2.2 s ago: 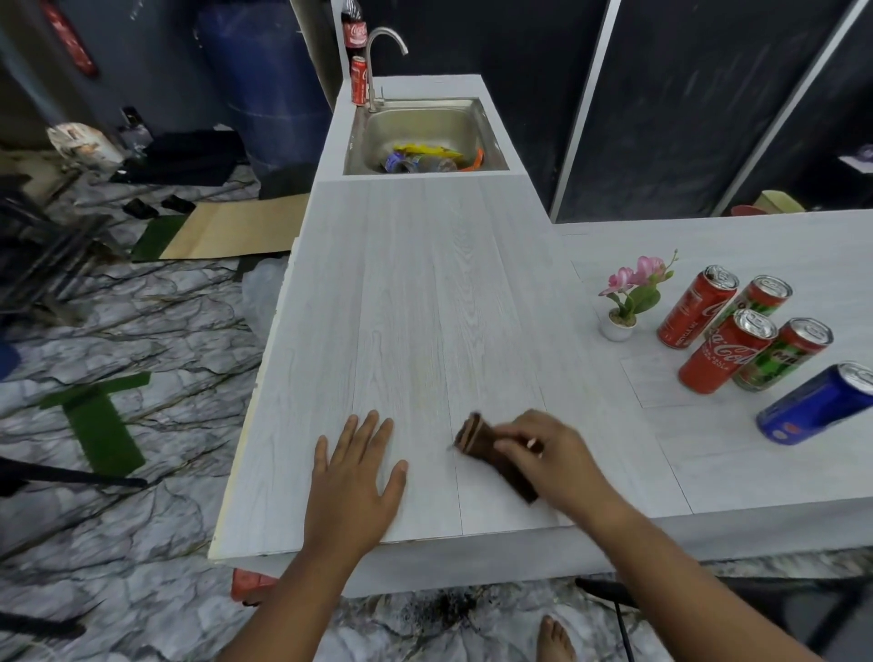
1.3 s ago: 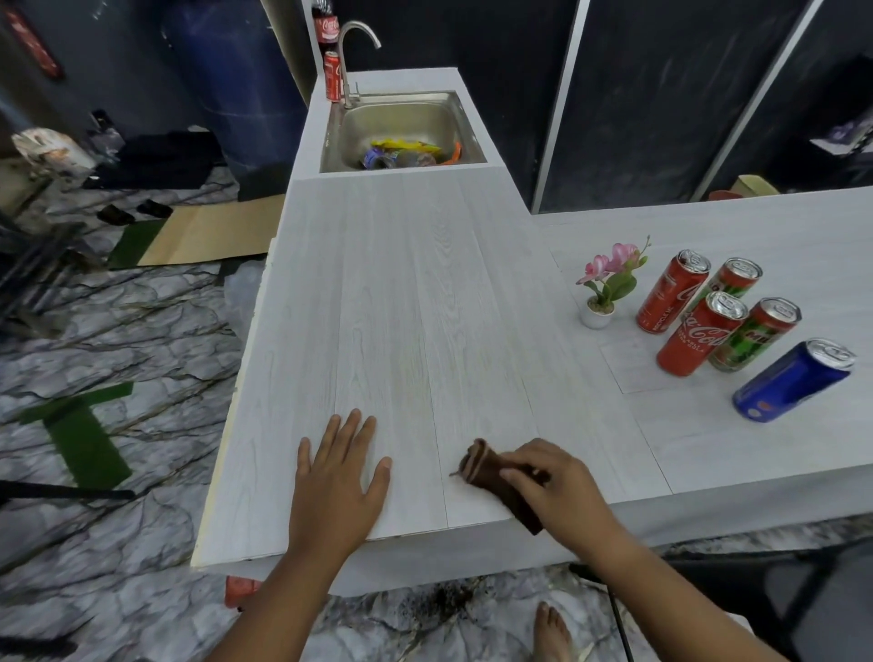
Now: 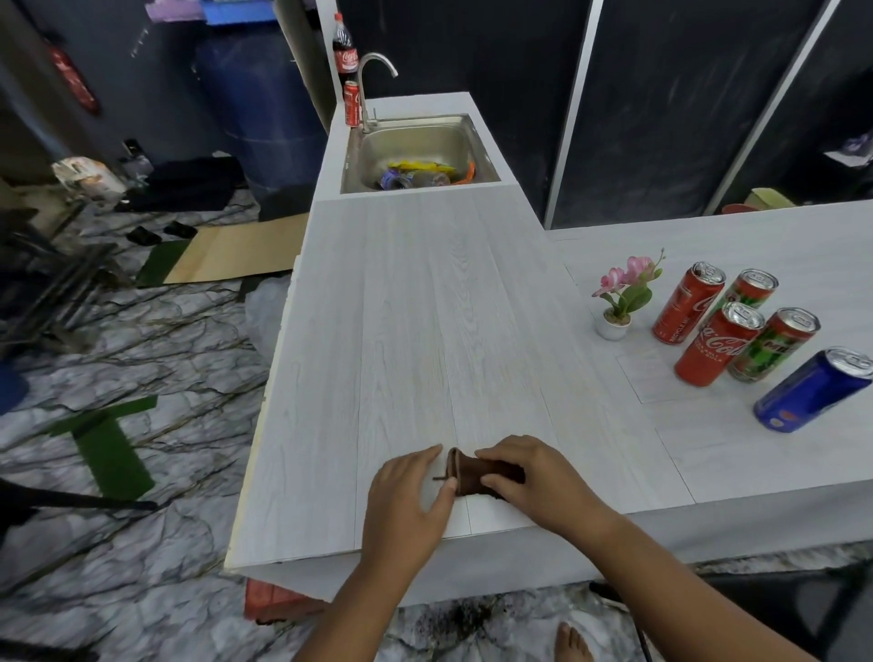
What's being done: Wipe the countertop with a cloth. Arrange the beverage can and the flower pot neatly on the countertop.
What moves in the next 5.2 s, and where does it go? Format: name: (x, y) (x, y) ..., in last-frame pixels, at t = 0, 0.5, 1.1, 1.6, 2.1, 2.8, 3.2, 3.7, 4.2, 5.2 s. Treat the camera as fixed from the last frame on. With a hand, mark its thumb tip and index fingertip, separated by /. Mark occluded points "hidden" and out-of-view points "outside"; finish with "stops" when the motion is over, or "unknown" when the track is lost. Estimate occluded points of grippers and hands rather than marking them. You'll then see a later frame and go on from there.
brown folded cloth: (477, 474) (508, 480) (759, 563) outside outside hidden hidden hidden hidden hidden
red Coca-Cola can: (718, 344) (718, 344) (718, 344) (718, 344) (718, 344) (718, 344) (718, 344) (721, 341) (679, 347) (406, 312)
blue Pepsi can: (813, 390) (813, 390) (813, 390) (813, 390) (813, 390) (813, 390) (813, 390) (819, 387) (773, 379) (475, 308)
left hand: (453, 478)/(440, 443) (481, 482)/(478, 462) (719, 538)/(715, 524) outside outside (841, 582)/(859, 571) (706, 437)/(709, 416) (730, 367)/(698, 315) (695, 373)/(660, 336) (430, 339)/(409, 321)
right hand: (490, 475)/(483, 451) (544, 491)/(543, 483) (806, 605)/(801, 575) outside outside outside (819, 504)/(848, 476) (780, 403)/(829, 383) (723, 396)/(753, 380) (455, 339)/(473, 315)

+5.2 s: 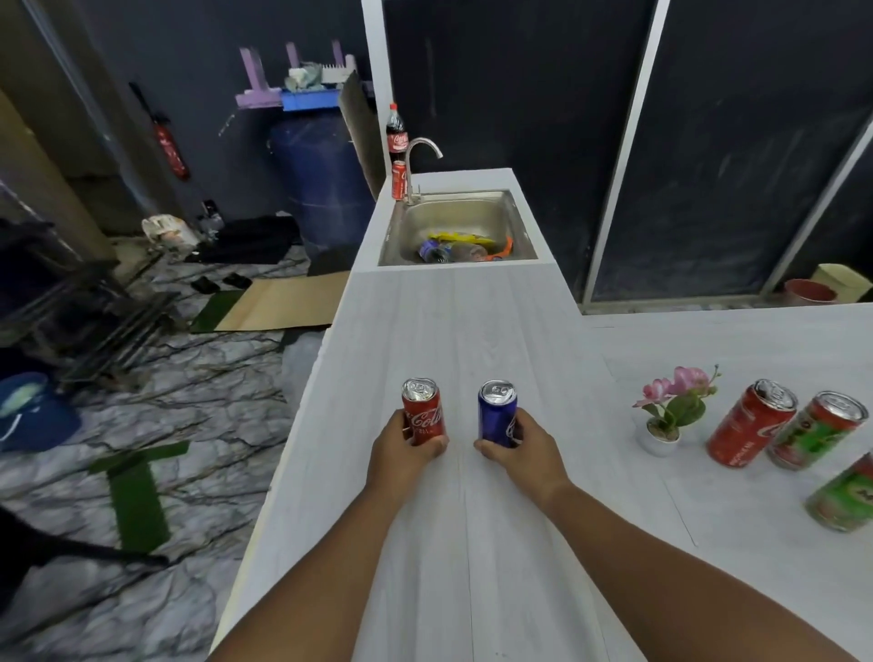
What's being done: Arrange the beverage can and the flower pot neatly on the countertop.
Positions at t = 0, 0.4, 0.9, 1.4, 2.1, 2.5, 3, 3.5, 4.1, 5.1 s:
red Coca-Cola can: (750, 423) (750, 423) (750, 423) (750, 423) (750, 423) (750, 423) (758, 434) (663, 482) (451, 478) (372, 416)
green Milo can: (848, 497) (848, 497) (848, 497) (848, 497) (848, 497) (848, 497) (864, 490) (763, 508) (597, 471) (538, 419)
left hand: (447, 442)/(426, 420) (445, 441)/(420, 414) (447, 442)/(417, 416) (438, 496)/(411, 460) (699, 533)/(686, 493) (774, 480)/(727, 421) (771, 474)/(735, 435) (675, 527)/(644, 476) (472, 518)/(448, 479) (384, 452)/(367, 423)
right hand: (474, 445)/(495, 419) (468, 454)/(495, 416) (476, 452)/(494, 421) (512, 486)/(546, 445) (741, 563)/(784, 535) (817, 532)/outside (815, 510)/(857, 495) (721, 537)/(754, 515) (571, 505)/(593, 473) (523, 452)/(545, 424)

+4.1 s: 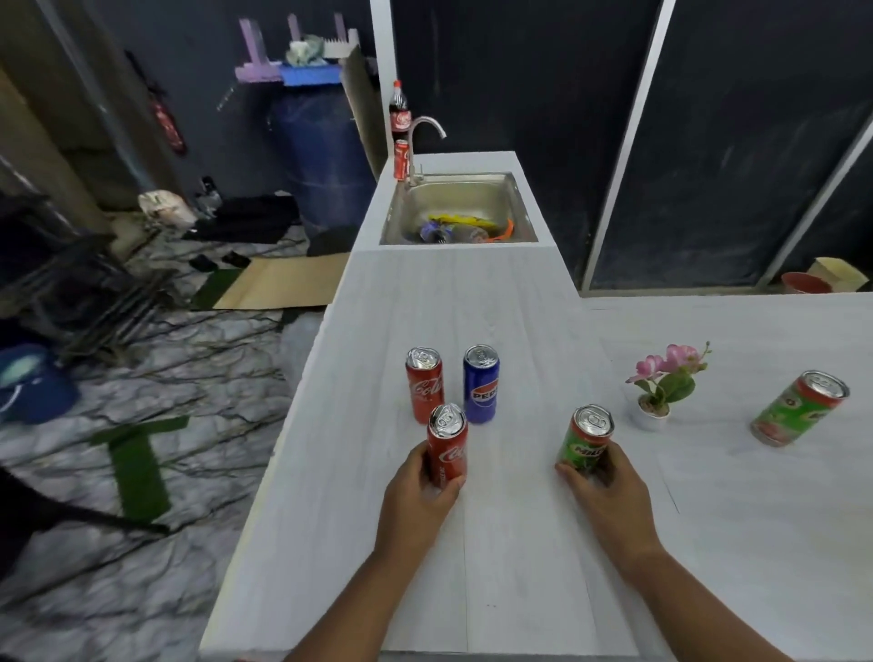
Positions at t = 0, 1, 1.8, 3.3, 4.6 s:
red Coca-Cola can: (446, 444) (371, 386) stops
green Milo can: (585, 440) (532, 393) (527, 387) stops
green Milo can: (799, 408) (799, 408) (799, 408) (794, 407) (575, 385)
left hand: (465, 482)/(443, 445) (382, 420)/(365, 393) (384, 423)/(361, 392) (622, 503)/(611, 460) (478, 511)/(462, 465)
right hand: (560, 471)/(582, 442) (516, 422)/(538, 398) (508, 416)/(539, 391) (764, 425)/(805, 404) (553, 407)/(581, 387)

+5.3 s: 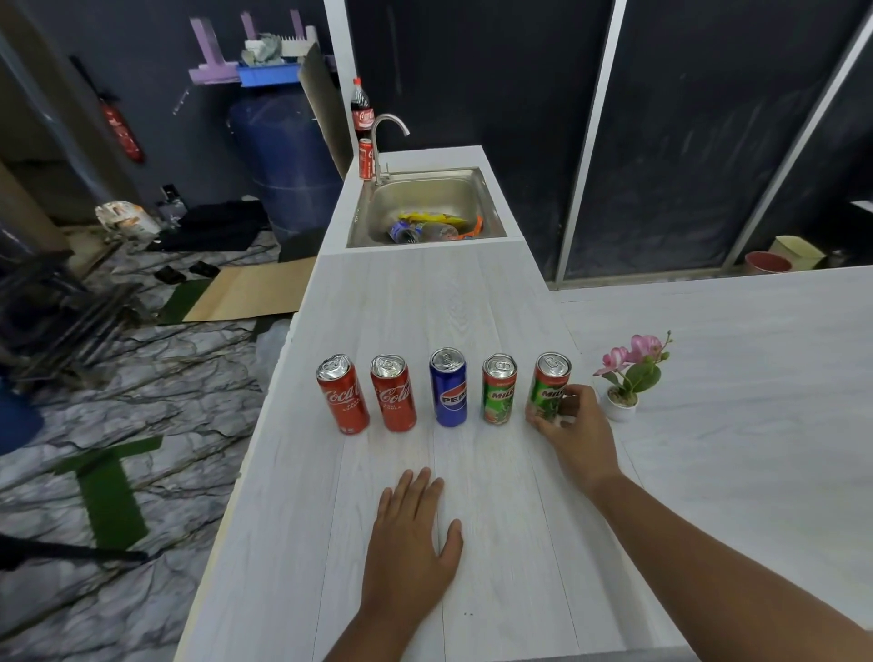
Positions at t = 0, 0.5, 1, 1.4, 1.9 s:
small white pot with pink flowers: (629, 379) (629, 379) (635, 388) (565, 439) (455, 451)
left hand: (456, 518)/(437, 470) (457, 518)/(436, 471) (456, 521)/(438, 476) (431, 534)/(417, 486) (406, 566)/(396, 515)
right hand: (530, 419)/(561, 394) (606, 437)/(645, 419) (614, 419)/(631, 419) (539, 472)/(558, 464) (445, 486)/(468, 466)

